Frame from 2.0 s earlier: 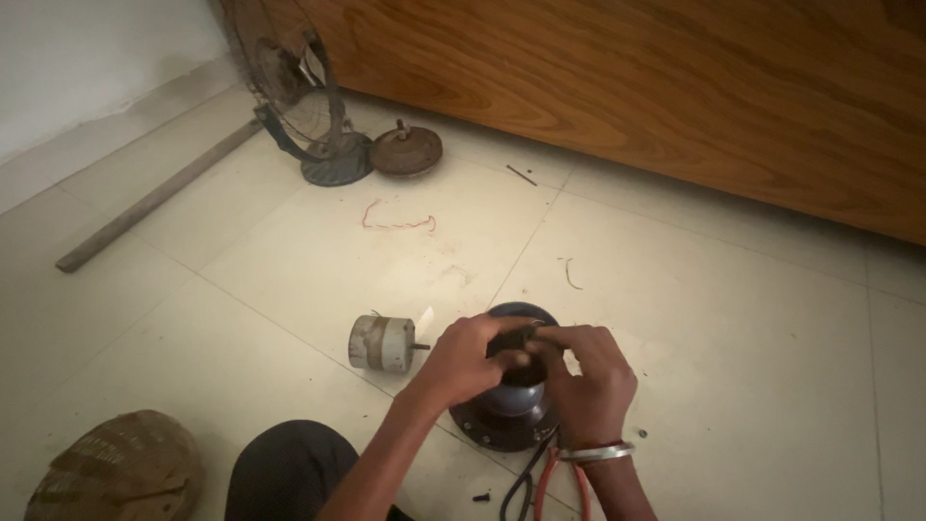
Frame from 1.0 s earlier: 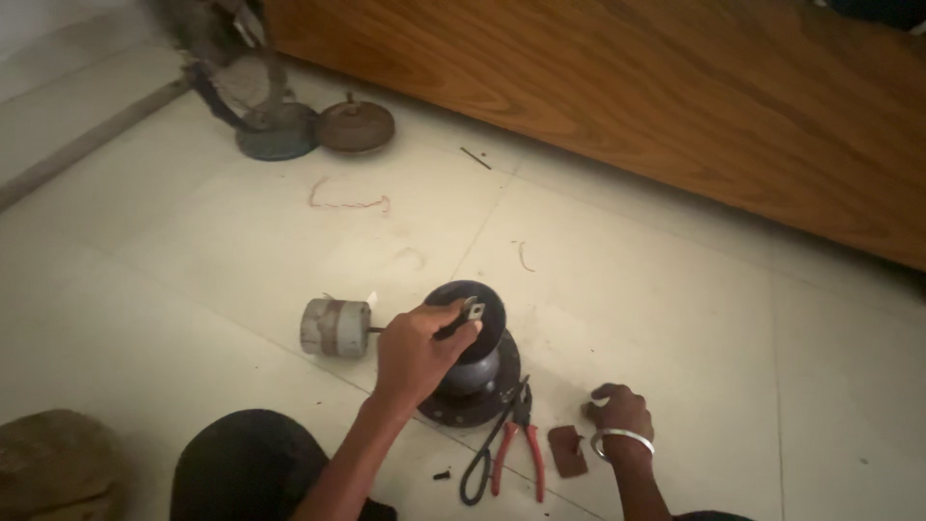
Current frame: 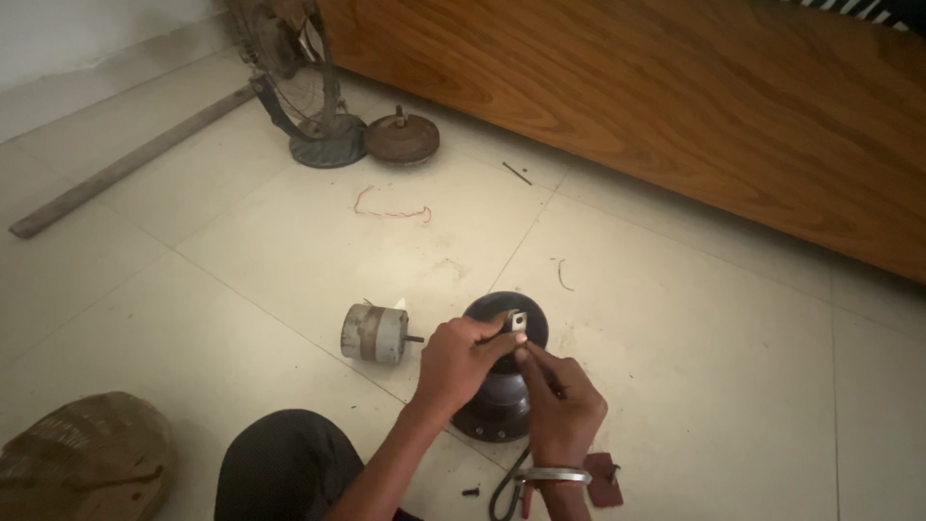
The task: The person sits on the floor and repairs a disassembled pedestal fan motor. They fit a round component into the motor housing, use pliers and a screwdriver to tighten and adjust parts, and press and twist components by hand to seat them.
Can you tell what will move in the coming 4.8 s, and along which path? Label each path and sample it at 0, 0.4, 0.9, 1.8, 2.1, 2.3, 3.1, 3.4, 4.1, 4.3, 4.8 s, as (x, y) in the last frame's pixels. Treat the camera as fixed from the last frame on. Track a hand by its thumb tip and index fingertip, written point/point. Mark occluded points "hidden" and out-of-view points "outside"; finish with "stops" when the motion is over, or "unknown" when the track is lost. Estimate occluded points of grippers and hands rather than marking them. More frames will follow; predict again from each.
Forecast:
black fan motor housing with cup and shaft: (501, 385) (486, 386) (483, 394) (480, 404) (483, 403) (483, 402) (484, 405) (478, 403) (474, 386) (474, 378) (470, 373)
small metal bracket with hole: (518, 323) (509, 324) (506, 328) (509, 333) (510, 332) (516, 331) (508, 333) (503, 334) (497, 334) (500, 317) (502, 306)
left hand: (519, 335)/(508, 319) (514, 335)/(508, 325) (510, 342)/(500, 334) (513, 345)/(499, 334) (512, 344)/(498, 342) (516, 343)/(496, 341) (511, 340)/(502, 347) (504, 342)/(494, 325) (465, 340)/(481, 335) (476, 319)/(489, 317) (478, 310)/(483, 311)
right hand: (523, 356)/(531, 342) (512, 357)/(523, 342) (512, 354)/(518, 352) (512, 362)/(518, 359) (509, 359)/(518, 351) (519, 360)/(523, 362) (518, 358)/(524, 357) (509, 366)/(514, 351) (508, 358)/(512, 348) (504, 350)/(514, 337) (505, 343)/(506, 336)

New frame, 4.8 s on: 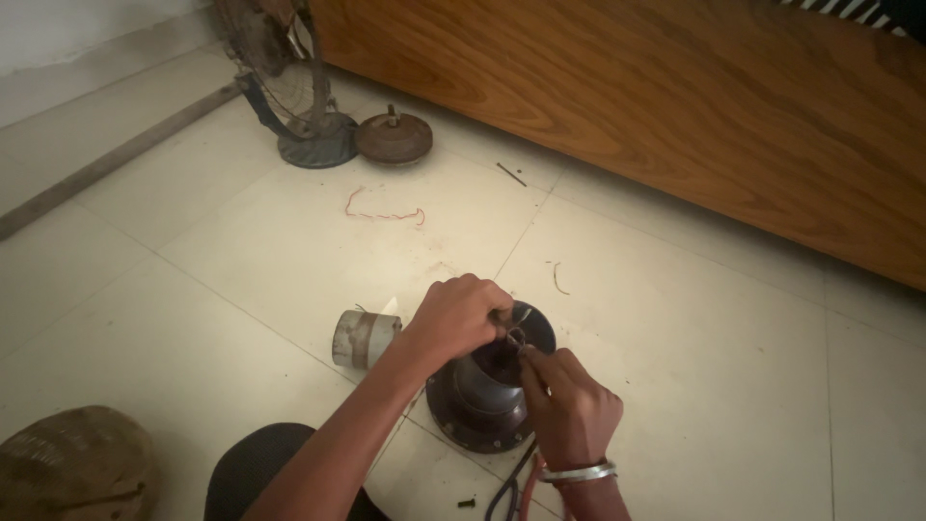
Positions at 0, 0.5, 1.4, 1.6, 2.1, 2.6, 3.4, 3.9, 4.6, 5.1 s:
black fan motor housing with cup and shaft: (489, 388) (484, 398) (466, 385) (453, 366) (432, 369) (446, 356) (469, 348) (470, 342) (467, 334) (460, 342)
small metal bracket with hole: (521, 320) (511, 329) (493, 311) (479, 293) (454, 305) (472, 280) (494, 272) (498, 271) (497, 263) (492, 269)
left hand: (497, 324)/(501, 324) (488, 339)/(492, 334) (472, 330)/(475, 325) (461, 312)/(460, 312) (439, 318)/(440, 314) (452, 300)/(457, 290) (471, 293)/(475, 278) (479, 299)/(478, 280) (476, 288)/(480, 273) (470, 295)/(470, 282)
right hand: (527, 359)/(529, 352) (526, 361)/(530, 356) (509, 349)/(515, 331) (496, 333)/(501, 320) (474, 334)/(475, 322) (489, 315)/(489, 318) (513, 311)/(512, 304) (522, 315)/(520, 288) (511, 297)/(516, 295) (503, 303)/(507, 304)

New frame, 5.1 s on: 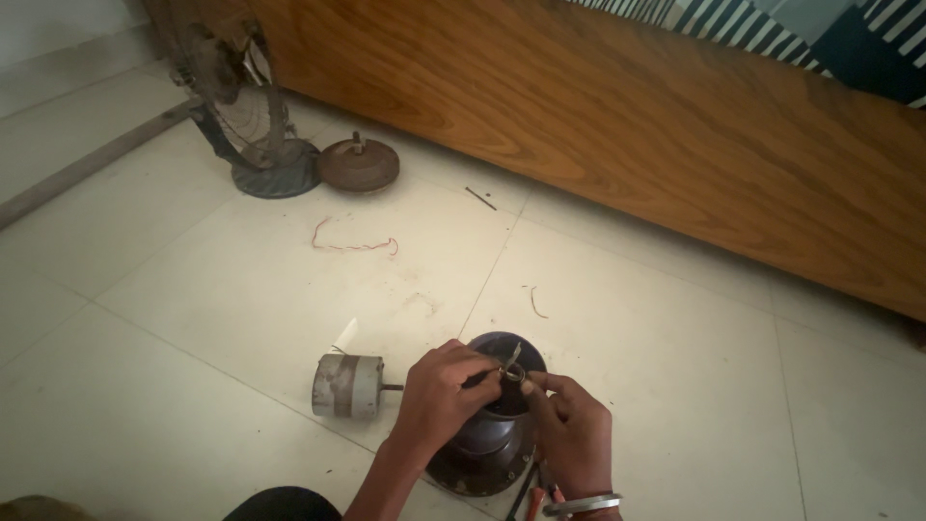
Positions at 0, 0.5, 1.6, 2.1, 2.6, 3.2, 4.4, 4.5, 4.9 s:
black fan motor housing with cup and shaft: (492, 428) (490, 430) (482, 428) (480, 428) (479, 427) (482, 425) (487, 428) (486, 431) (477, 443)
left hand: (497, 382)/(494, 367) (493, 383)/(491, 370) (486, 382)/(488, 371) (490, 368)/(491, 359) (487, 364)/(478, 358) (490, 361)/(486, 354) (491, 362)/(480, 365) (491, 366)/(480, 364) (485, 392)/(475, 376)
right hand: (527, 385)/(527, 382) (524, 384)/(523, 390) (519, 383)/(517, 392) (517, 365)/(521, 391) (511, 386)/(509, 384) (513, 387)/(514, 368) (605, 495)/(604, 478) (597, 501)/(602, 496) (580, 507)/outside

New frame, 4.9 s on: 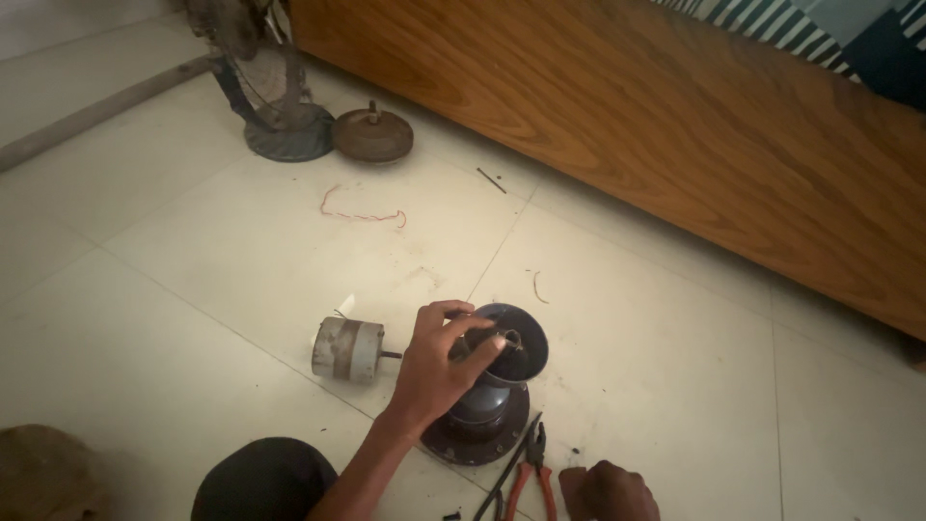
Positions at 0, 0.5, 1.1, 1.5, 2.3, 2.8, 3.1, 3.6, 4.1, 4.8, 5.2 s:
black fan motor housing with cup and shaft: (485, 397) (473, 398) (465, 383) (472, 379) (476, 378) stops
left hand: (498, 346)/(488, 330) (473, 339)/(477, 328) (479, 329)/(476, 323) (482, 327)/(483, 320) (488, 326)/(486, 321) (492, 323)/(488, 321) (496, 318)/(491, 315) stops
right hand: (577, 479)/(591, 501) (573, 403)/(578, 398) (501, 344)/(511, 335) (505, 344)/(510, 333) (522, 343)/(524, 331) (515, 340)/(520, 338) (520, 335)/(522, 338) (516, 338)/(520, 330) (529, 324)/(534, 346) (519, 343)/(531, 324) (525, 328)/(525, 330)

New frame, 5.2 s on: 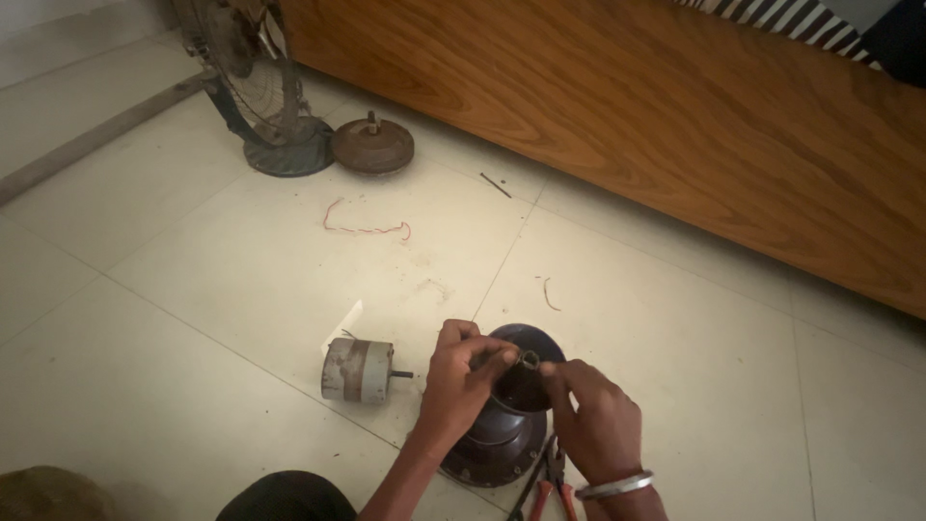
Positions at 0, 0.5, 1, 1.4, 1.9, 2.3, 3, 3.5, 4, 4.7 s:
black fan motor housing with cup and shaft: (501, 420) (501, 417) (508, 416) (510, 412) (507, 415) (507, 417) (535, 444) (595, 497) (617, 489) (582, 487)
red-handled pliers: (553, 486) (553, 486) (553, 486) (553, 486) (553, 486) (553, 486) (553, 486) (553, 486) (577, 505) (566, 513)
left hand: (517, 355)/(508, 352) (515, 356)/(507, 351) (523, 359)/(513, 351) (521, 360)/(516, 351) (517, 352)/(510, 355) (516, 350)/(510, 350) (534, 383)/(522, 376) (597, 433)/(584, 397) (609, 438)/(610, 400) (558, 426)/(591, 412)
right hand: (548, 368)/(547, 370) (578, 404)/(559, 362) (558, 407)/(556, 358) (550, 375)/(553, 365) (547, 374)/(549, 366) (548, 373)/(548, 367) (566, 383)/(561, 370) outside/(639, 506) outside outside/(584, 508)

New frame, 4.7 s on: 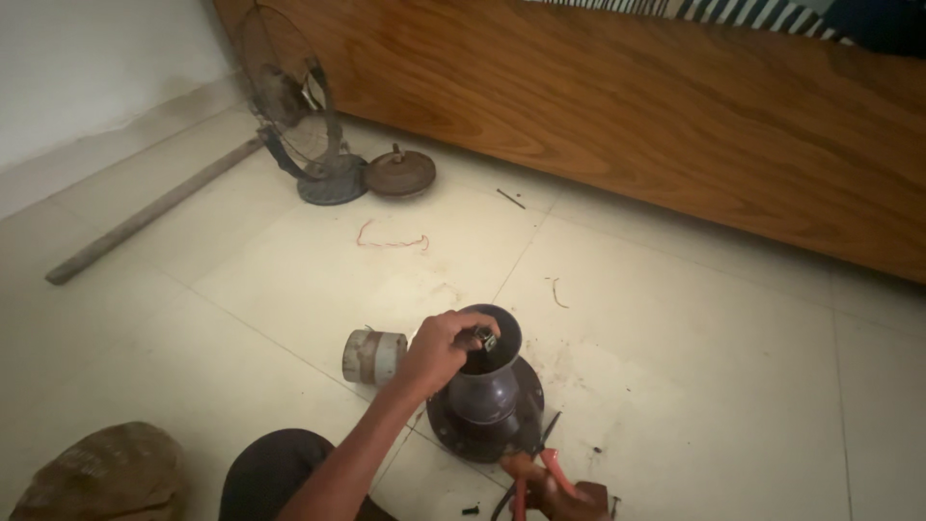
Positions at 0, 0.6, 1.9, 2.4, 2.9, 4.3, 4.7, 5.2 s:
black fan motor housing with cup and shaft: (485, 391) (465, 402) (449, 388) (452, 391) (458, 390) (463, 386) (464, 393) (457, 394)
red-handled pliers: (537, 470) (540, 382) (538, 372) (595, 478) hidden hidden outside (583, 509)
left hand: (468, 343)/(492, 329) (447, 352)/(481, 335) (444, 342)/(470, 326) (445, 349)/(468, 333) (452, 350)/(469, 335) (463, 339)/(481, 322) (458, 339)/(477, 323) (458, 331)/(477, 317)
right hand: (527, 470)/(525, 442) (560, 445)/(538, 371) (550, 430)/(539, 371) (561, 448)/(556, 428) (552, 476)/(543, 459) (568, 501)/(554, 491) outside/(558, 515) (558, 513)/(540, 504)

